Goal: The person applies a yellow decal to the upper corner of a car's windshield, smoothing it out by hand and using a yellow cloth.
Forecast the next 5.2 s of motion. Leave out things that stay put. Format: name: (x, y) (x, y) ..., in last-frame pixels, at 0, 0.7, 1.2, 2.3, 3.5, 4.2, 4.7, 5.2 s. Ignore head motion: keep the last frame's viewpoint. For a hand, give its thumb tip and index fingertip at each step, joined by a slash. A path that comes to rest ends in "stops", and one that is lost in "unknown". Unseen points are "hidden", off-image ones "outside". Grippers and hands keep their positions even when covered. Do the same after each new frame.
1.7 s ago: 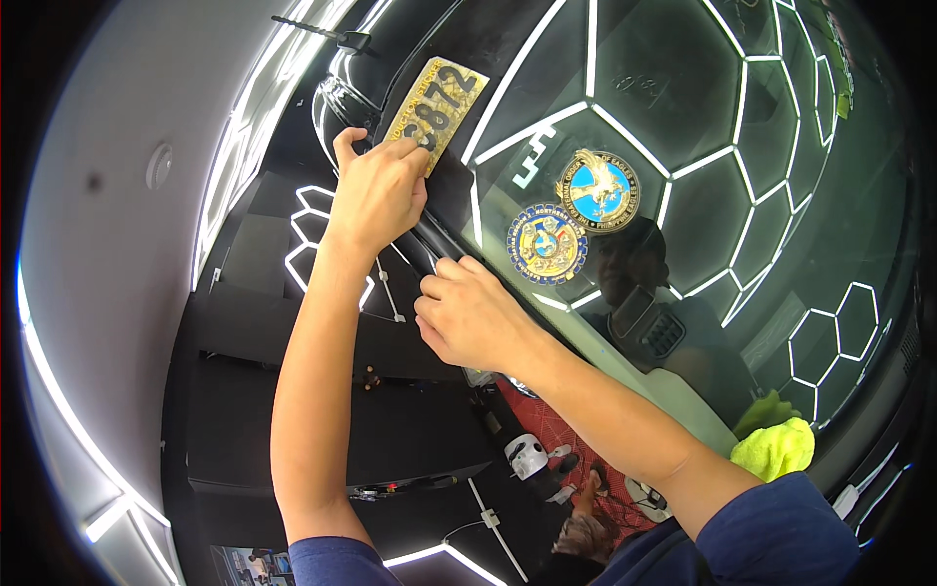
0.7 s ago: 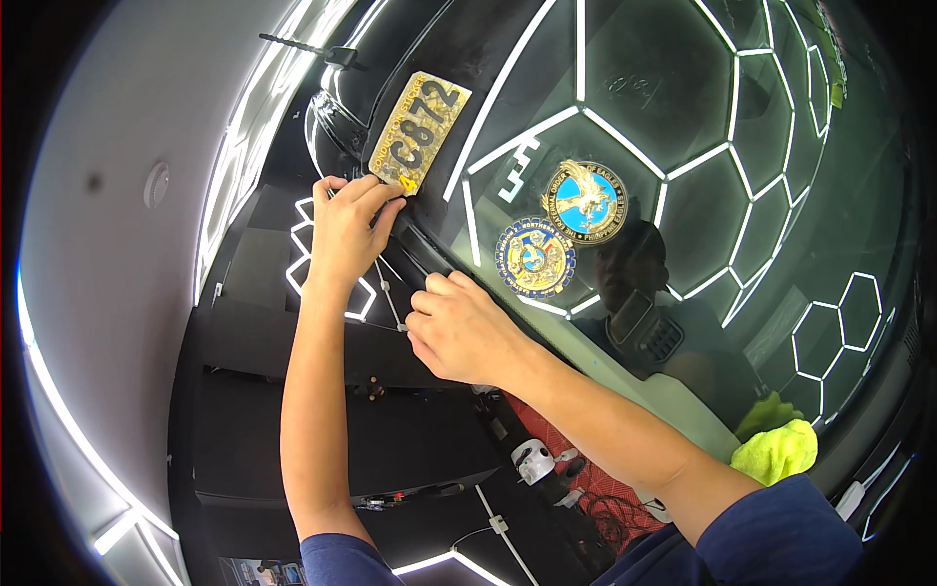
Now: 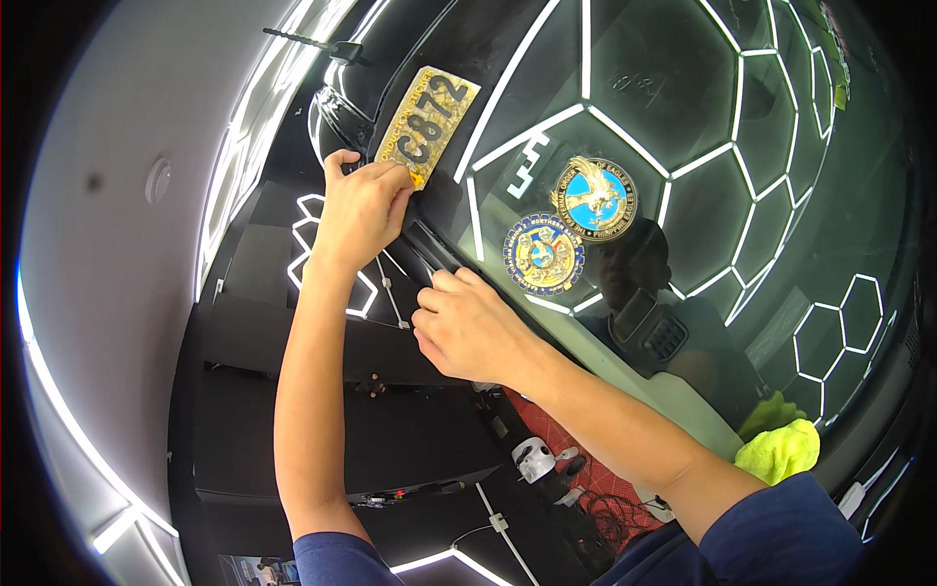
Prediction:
yellow C872 decal: (426, 125) (426, 124) (424, 125) (426, 124) (424, 129) (430, 121) (428, 120) (436, 107)
left hand: (401, 190)/(402, 189) (400, 188)/(404, 187) (401, 193)/(400, 189) (402, 190)/(405, 191) (387, 188)/(397, 213) (424, 180)/(416, 172) (415, 180)/(413, 171) (411, 175)/(411, 171)

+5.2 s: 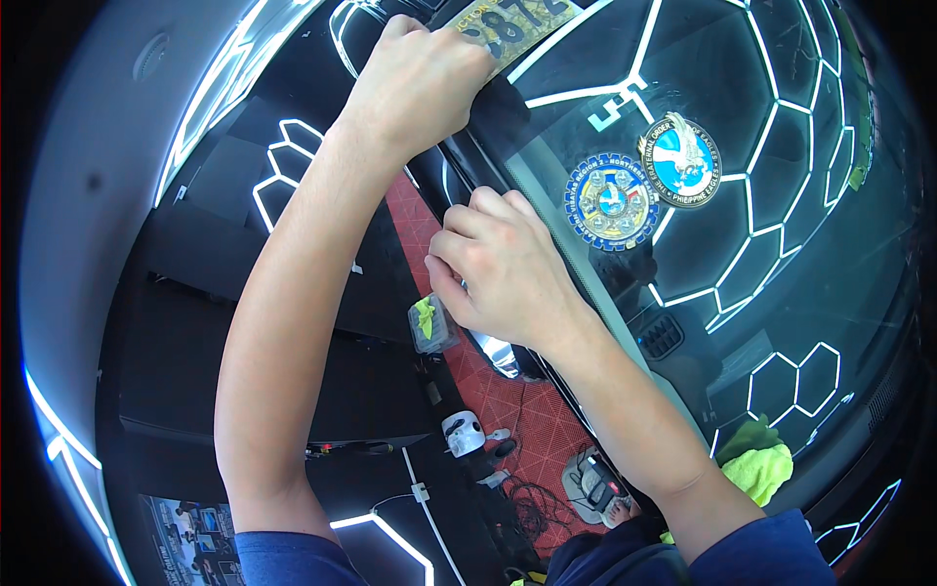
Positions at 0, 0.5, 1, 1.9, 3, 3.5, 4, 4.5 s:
left hand: (461, 78)/(460, 74) (461, 83)/(458, 81) (462, 80)/(462, 74) (460, 83)/(460, 77) (454, 71)/(448, 70) (393, 97)/(362, 73) (422, 78)/(421, 53) (423, 60)/(420, 61)
right hand: (440, 263)/(448, 259) (429, 265)/(441, 264) (430, 268)/(441, 265) (428, 268)/(440, 266) (425, 265)/(435, 264) (441, 258)/(451, 258) (457, 248)/(464, 249) (453, 243)/(466, 246)

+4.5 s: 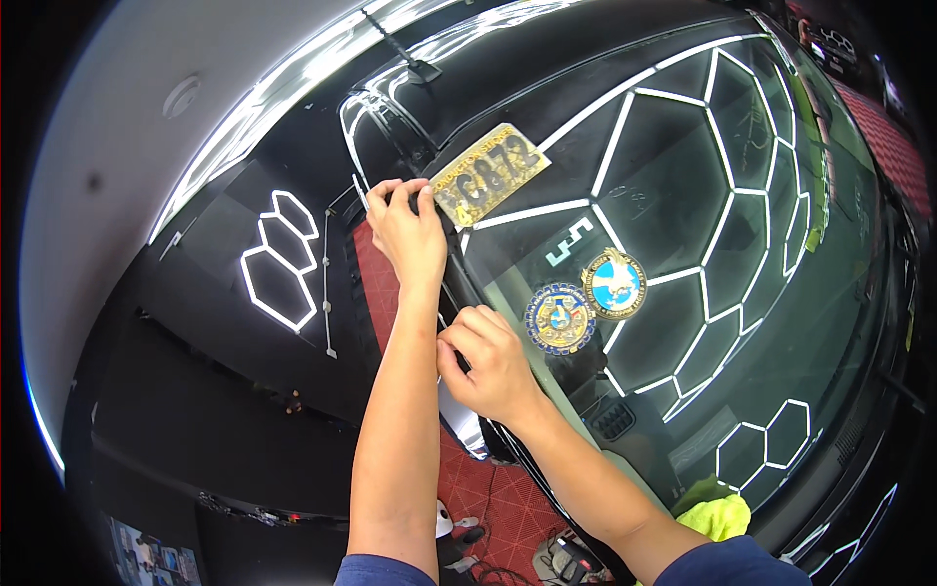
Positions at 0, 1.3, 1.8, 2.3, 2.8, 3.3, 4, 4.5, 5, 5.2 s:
left hand: (425, 188)/(422, 186) (418, 177)/(419, 171) (394, 180)/(396, 172) (414, 190)/(407, 178) (418, 191)/(425, 179) (414, 190)/(414, 179) (417, 190)/(423, 182) (395, 199)/(416, 182) (402, 197)/(428, 181) (401, 199)/(424, 179)
right hand: (442, 345)/(452, 348) (441, 340)/(452, 340) (419, 344)/(431, 344) (440, 348)/(449, 351) (446, 345)/(449, 345) (444, 347)/(451, 347) (438, 351)/(448, 354) stops

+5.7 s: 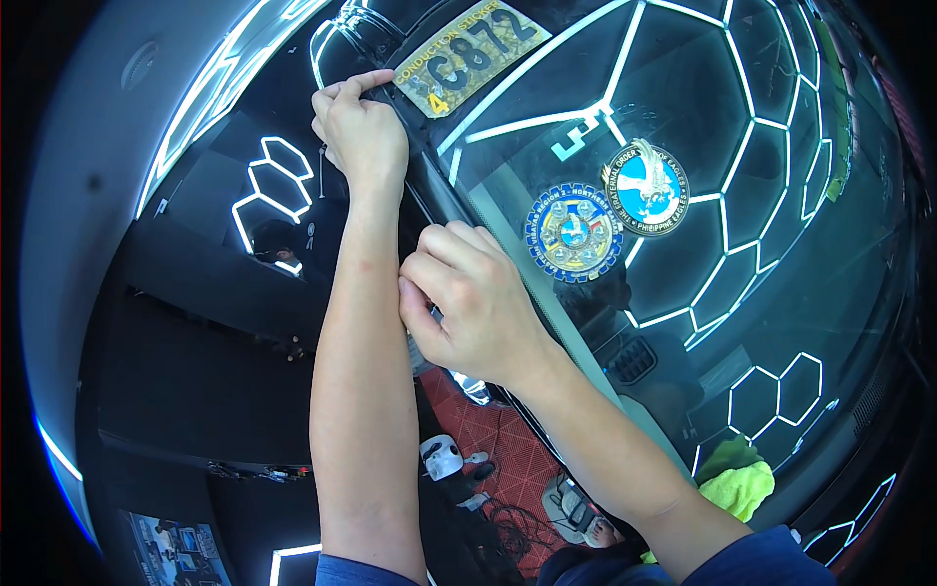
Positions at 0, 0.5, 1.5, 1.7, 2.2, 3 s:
left hand: (362, 105)/(389, 78) (362, 106)/(386, 74) (377, 106)/(372, 73) stops
right hand: (408, 285)/(421, 288) (406, 286)/(422, 291) (516, 5)/outside (507, 6)/outside outside (505, 2)/(499, 1)

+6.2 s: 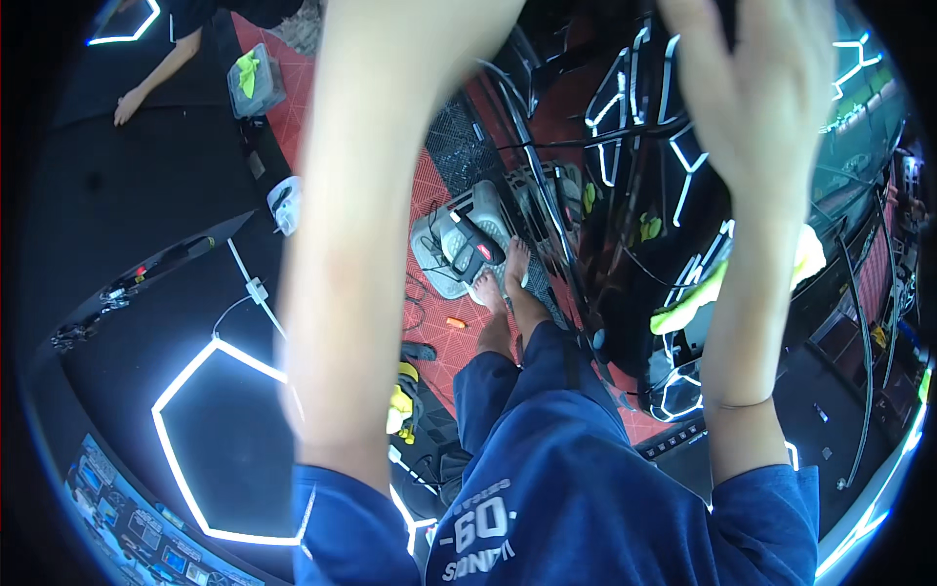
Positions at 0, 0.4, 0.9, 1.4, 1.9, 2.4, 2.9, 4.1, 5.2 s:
left hand: outside (422, 369)/(418, 358) (484, 392)/(488, 395) (493, 278)/(494, 285) (494, 278)/(494, 283) (493, 282)/(489, 284) (487, 280)/(488, 286) (495, 288)/(491, 285) (495, 303)/(491, 298)
right hand: outside (530, 224)/(616, 140) (511, 211)/(528, 168) (509, 218)/(523, 181) (512, 231)/(523, 197) (508, 230)/(521, 196) (507, 234)/(517, 201) (533, 272)/(536, 265) (508, 255)/(505, 256)

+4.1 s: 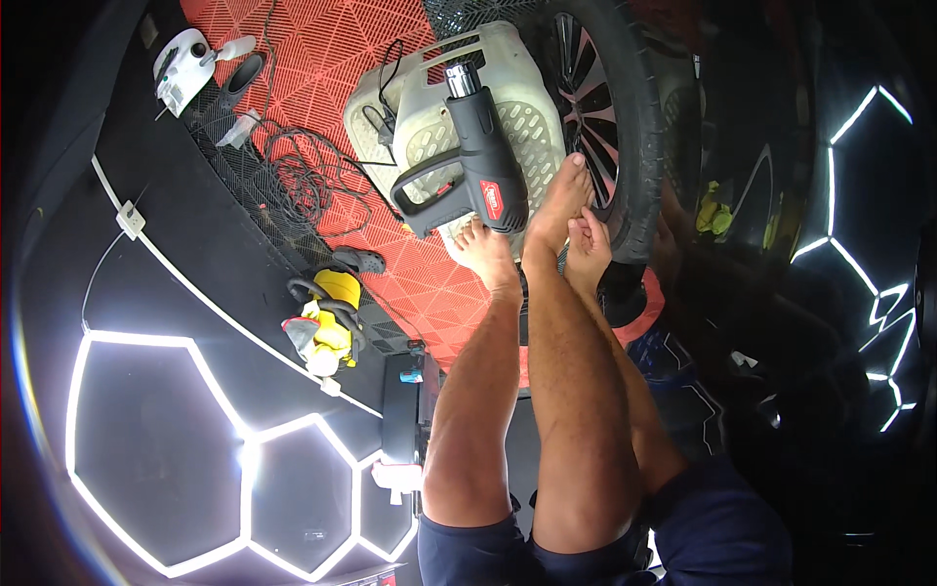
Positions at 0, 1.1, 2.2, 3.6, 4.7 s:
left hand: (488, 226)/(479, 218) (488, 276)/(481, 261) unknown
right hand: (571, 220)/(580, 205) (672, 468)/(650, 448) unknown

